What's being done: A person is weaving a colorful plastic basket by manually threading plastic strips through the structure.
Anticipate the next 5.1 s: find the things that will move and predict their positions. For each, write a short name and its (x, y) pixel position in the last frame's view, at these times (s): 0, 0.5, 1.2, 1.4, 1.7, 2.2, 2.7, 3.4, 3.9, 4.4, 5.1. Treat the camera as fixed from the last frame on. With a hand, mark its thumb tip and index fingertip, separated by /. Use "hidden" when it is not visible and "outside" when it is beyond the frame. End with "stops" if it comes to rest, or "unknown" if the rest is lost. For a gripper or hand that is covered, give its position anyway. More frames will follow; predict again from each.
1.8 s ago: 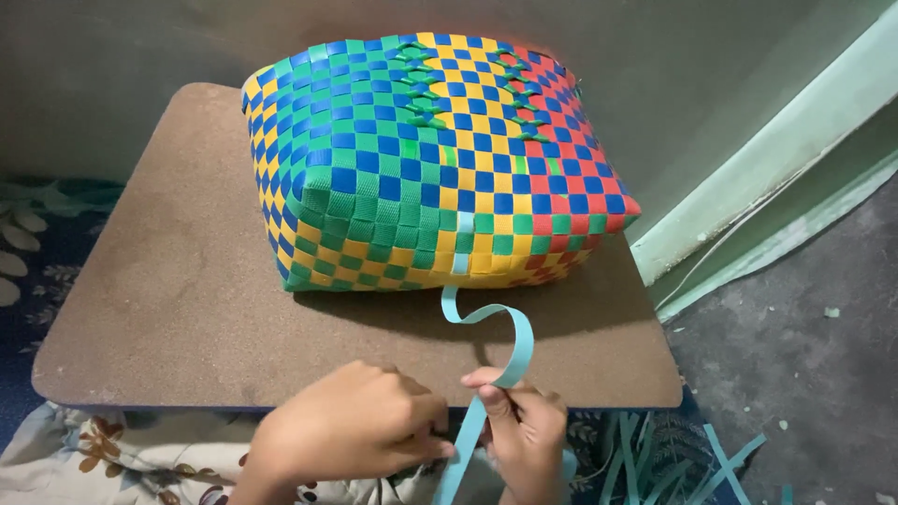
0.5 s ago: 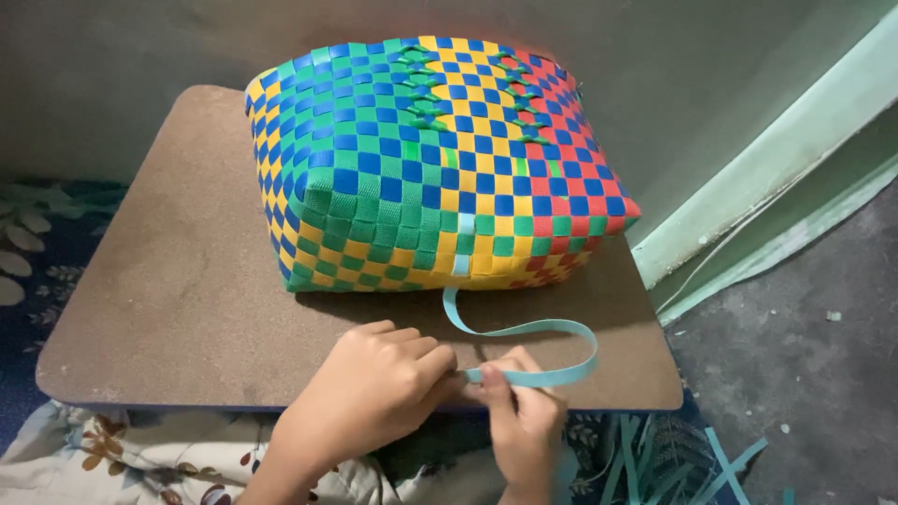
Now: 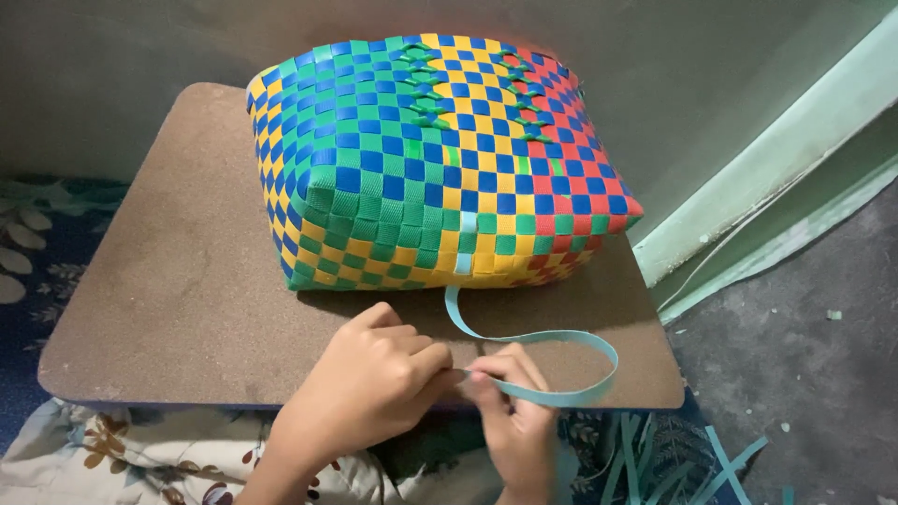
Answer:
multicolored woven plastic basket: (435, 163) (435, 163) (435, 163) (435, 163) (435, 163) (435, 163) (431, 184) (430, 180) (412, 159) stops
light blue plastic strip: (608, 353) (609, 347) (607, 381) (603, 395) (592, 403) (592, 359) (577, 320) (574, 346) (691, 426) (617, 372) (584, 345)
left hand: (453, 371)/(425, 381) (446, 378)/(417, 383) (424, 332)/(408, 345) (424, 324)/(405, 338) (437, 332)/(443, 295) (439, 298)/(419, 315) (449, 351)/(428, 359) (437, 285)/(417, 356) (384, 269)/(383, 299) (506, 495)/(492, 452) (447, 443)/(438, 430)
right hand: (471, 369)/(465, 373) (498, 366)/(486, 375) (480, 355)/(475, 332) (489, 355)/(487, 341) (477, 354)/(467, 339) (499, 385)/(460, 411) (502, 339)/(478, 341) (486, 375)/(482, 387) (643, 447)/(611, 470) (574, 453)/(515, 468) (494, 402)/(465, 435)

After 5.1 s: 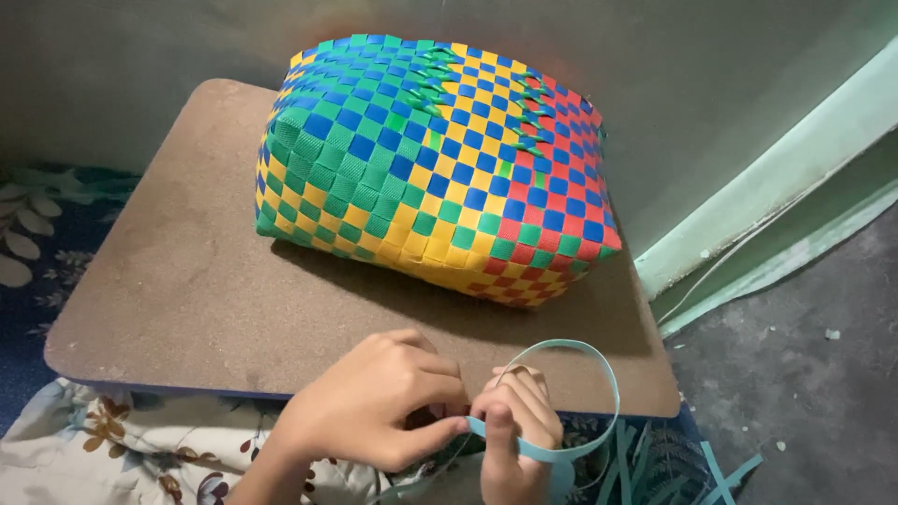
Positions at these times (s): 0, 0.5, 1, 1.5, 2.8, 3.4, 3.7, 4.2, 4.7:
multicolored woven plastic basket: (436, 168) (436, 168) (436, 168) (436, 168) (436, 168) (436, 168) (436, 168) (427, 161) (402, 181)
light blue plastic strip: (586, 348) (512, 343) (535, 420) (547, 419) (482, 392) (436, 373) (434, 375) (435, 370) (483, 403)
left hand: (453, 433)/(444, 422) (396, 390)/(382, 397) (397, 426)/(382, 431) (423, 439)/(397, 437) (388, 297)/(360, 315) (400, 273)/(415, 221) (411, 279)/(420, 222) (419, 213)/(436, 168) (291, 208)/(332, 171)
right hand: (500, 396)/(470, 431) (466, 425)/(462, 410) (490, 452)/(560, 439) (452, 414)/(492, 368) (496, 356)/(479, 387) (446, 340)/(449, 380) (443, 341)/(442, 377) (448, 338)/(444, 376) (514, 370)/(489, 396)

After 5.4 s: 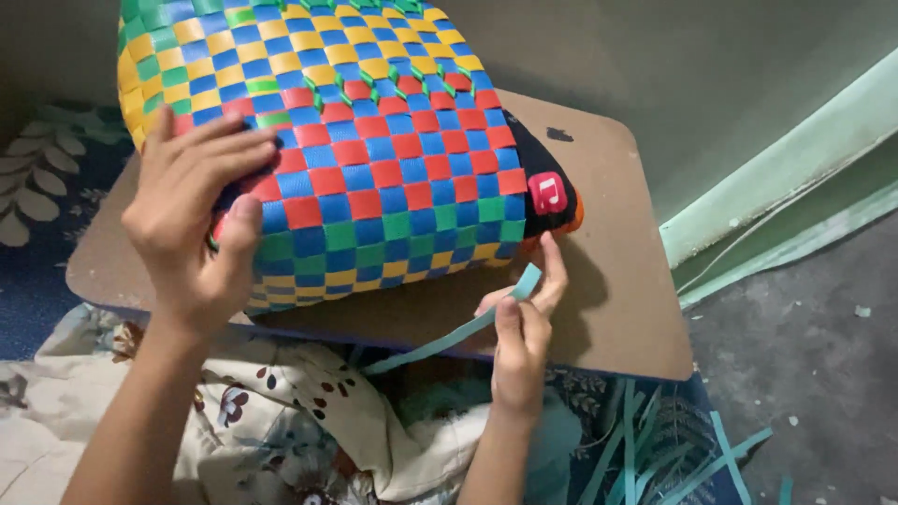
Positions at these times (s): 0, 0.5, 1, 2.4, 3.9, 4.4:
multicolored woven plastic basket: (330, 151) (349, 126) (395, 84) (357, 104) (369, 93) (363, 98)
light blue plastic strip: (463, 332) (483, 361) (497, 363) (390, 398) (365, 353) (372, 355)
left hand: (262, 203)/(276, 150) (279, 198)/(305, 181) (317, 195)/(322, 151) (325, 224)/(334, 174) (321, 221)/(328, 175) (324, 229)/(330, 181)
right hand: (504, 301)/(472, 321) (544, 304)/(523, 288) (590, 323)/(563, 316) (385, 342)/(379, 392) (381, 312)/(380, 335) (385, 344)/(395, 354)

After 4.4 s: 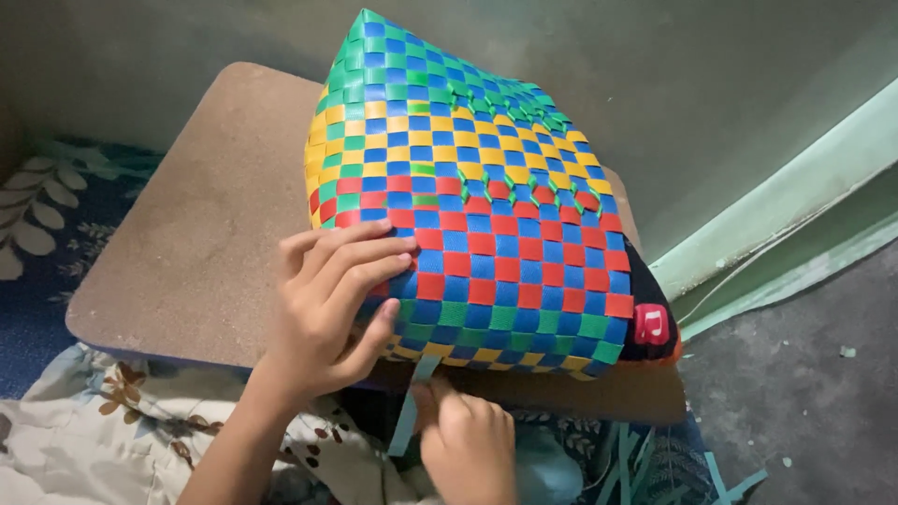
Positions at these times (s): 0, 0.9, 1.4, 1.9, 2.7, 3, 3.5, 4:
light blue plastic strip: (411, 405) (412, 412) (400, 411) (423, 398) (444, 384) (488, 374) stops
left hand: (399, 300)/(408, 261) (396, 297)/(399, 261) (400, 306)/(405, 267) (403, 304)/(406, 267) (440, 315)/(439, 277) (461, 334)/(457, 296) (464, 335)/(458, 297) (467, 337)/(461, 302)
right hand: (424, 395)/(432, 405) (430, 387)/(433, 416) (417, 389)/(406, 403) (444, 373)/(447, 380) (467, 370)/(480, 363) (521, 386)/(535, 397) (490, 368)/(537, 360) (498, 396)/(507, 376)

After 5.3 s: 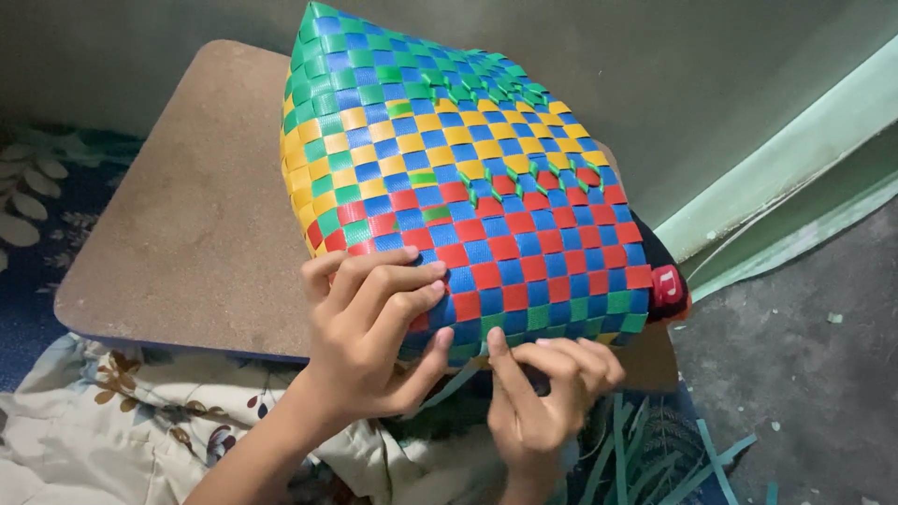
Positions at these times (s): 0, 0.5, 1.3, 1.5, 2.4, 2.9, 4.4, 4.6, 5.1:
light blue plastic strip: (466, 373) (462, 381) (484, 353) (484, 355) (498, 348) (498, 353) (485, 357) stops
left hand: (450, 331)/(443, 294) (453, 346)/(448, 306) (454, 345)/(449, 309) (454, 339)/(448, 305) (459, 348)/(453, 309) (463, 350)/(457, 311) (455, 345)/(446, 309) (455, 349)/(449, 312) (459, 356)/(452, 319)
right hand: (493, 347)/(486, 336) (457, 368)/(520, 223) (459, 340)/(505, 250) (460, 348)/(487, 263) (519, 302)/(567, 288) (513, 337)/(519, 308) (498, 336)/(492, 281) (487, 340)/(531, 212) (480, 317)/(493, 193)

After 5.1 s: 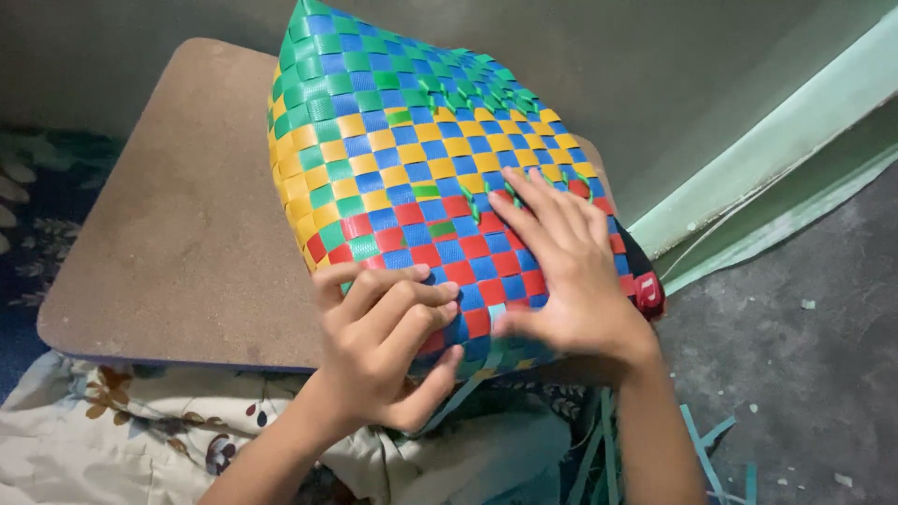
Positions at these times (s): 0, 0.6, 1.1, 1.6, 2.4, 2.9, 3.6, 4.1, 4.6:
light blue plastic strip: (490, 359) (493, 352) (495, 332) (498, 324) (503, 310) stops
left hand: (461, 354)/(454, 318) (460, 354)/(456, 321) (457, 352)/(451, 328) (461, 352)/(456, 325) (450, 376)/(460, 326) stops
right hand: (480, 317)/(491, 197) (471, 347)/(485, 208) (491, 312)/(473, 255) (489, 279)/(491, 266) (497, 256)/(511, 212) (510, 267)/(499, 236) (515, 287)/(483, 264) (513, 282)/(486, 257) (515, 278)/(488, 230)

